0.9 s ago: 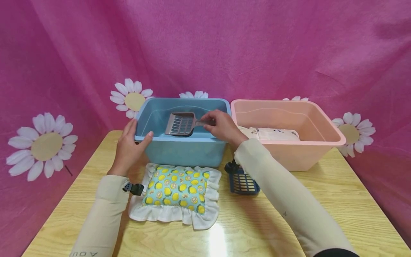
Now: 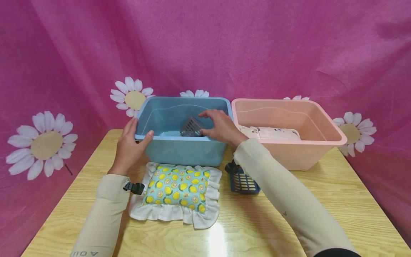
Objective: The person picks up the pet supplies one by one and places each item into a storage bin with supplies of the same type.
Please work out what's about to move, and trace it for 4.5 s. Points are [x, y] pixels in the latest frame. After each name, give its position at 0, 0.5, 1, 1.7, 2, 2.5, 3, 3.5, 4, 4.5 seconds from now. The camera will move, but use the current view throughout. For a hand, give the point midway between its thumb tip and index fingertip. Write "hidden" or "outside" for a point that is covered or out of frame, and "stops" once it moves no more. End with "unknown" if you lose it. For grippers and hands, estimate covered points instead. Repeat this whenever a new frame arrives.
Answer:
right hand: [203, 124] [203, 125] [203, 124] [206, 125] [208, 126] [218, 130] [231, 137] [245, 144] [257, 152] [265, 158]

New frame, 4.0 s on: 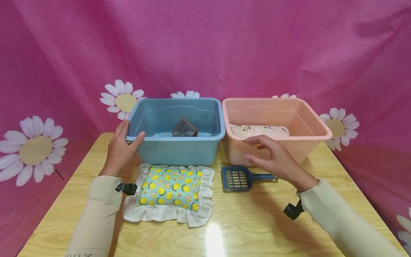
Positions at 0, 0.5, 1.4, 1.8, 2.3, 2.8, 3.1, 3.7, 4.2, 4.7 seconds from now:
right hand: [246, 149] [255, 155] [259, 161] [259, 162] [260, 164] [260, 167] [259, 171] [259, 174] stops

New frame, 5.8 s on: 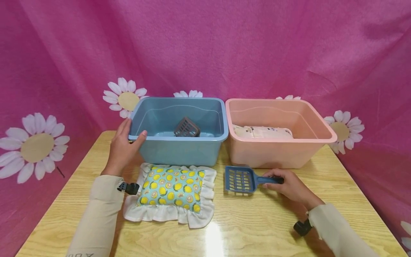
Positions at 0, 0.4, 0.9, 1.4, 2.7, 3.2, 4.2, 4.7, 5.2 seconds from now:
dark blue litter scoop: [247, 180] [246, 178] [247, 175] [249, 171] [247, 166] [246, 160] [244, 151] [243, 143] [233, 136]
right hand: [263, 179] [263, 178] [265, 175] [268, 173] [268, 168] [268, 162] [267, 155] [265, 148] [256, 142]

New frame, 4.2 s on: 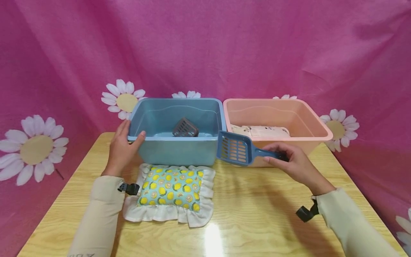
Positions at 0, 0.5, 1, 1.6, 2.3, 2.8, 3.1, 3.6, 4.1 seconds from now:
dark blue litter scoop: [242, 150] [240, 142] [231, 136] [224, 124] [218, 114] [211, 109] [207, 110] [197, 110] [190, 110]
right hand: [264, 154] [263, 147] [254, 141] [247, 131] [240, 124] [234, 120] [229, 118] [220, 117] [214, 116]

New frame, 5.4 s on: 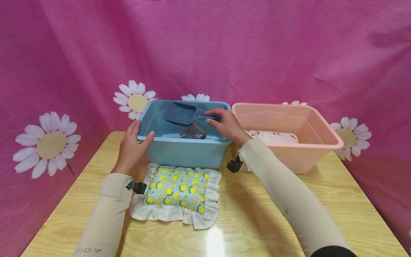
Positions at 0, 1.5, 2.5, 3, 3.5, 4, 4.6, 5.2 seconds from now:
dark blue litter scoop: [186, 115] [186, 128] [187, 129] [189, 131] [192, 132] [179, 136] stops
right hand: [208, 118] [206, 126] [206, 127] [206, 128] [206, 128] [203, 128] stops

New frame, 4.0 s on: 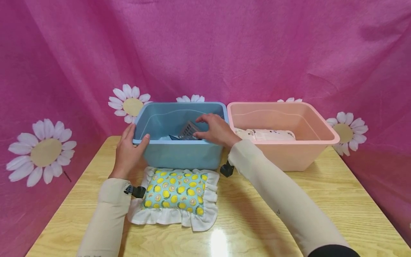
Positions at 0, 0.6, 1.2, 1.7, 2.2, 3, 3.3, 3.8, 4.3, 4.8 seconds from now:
right hand: [198, 128] [198, 128] [199, 125] [195, 131] [188, 144] [183, 164] [182, 168] [180, 174] [179, 179] [177, 184]

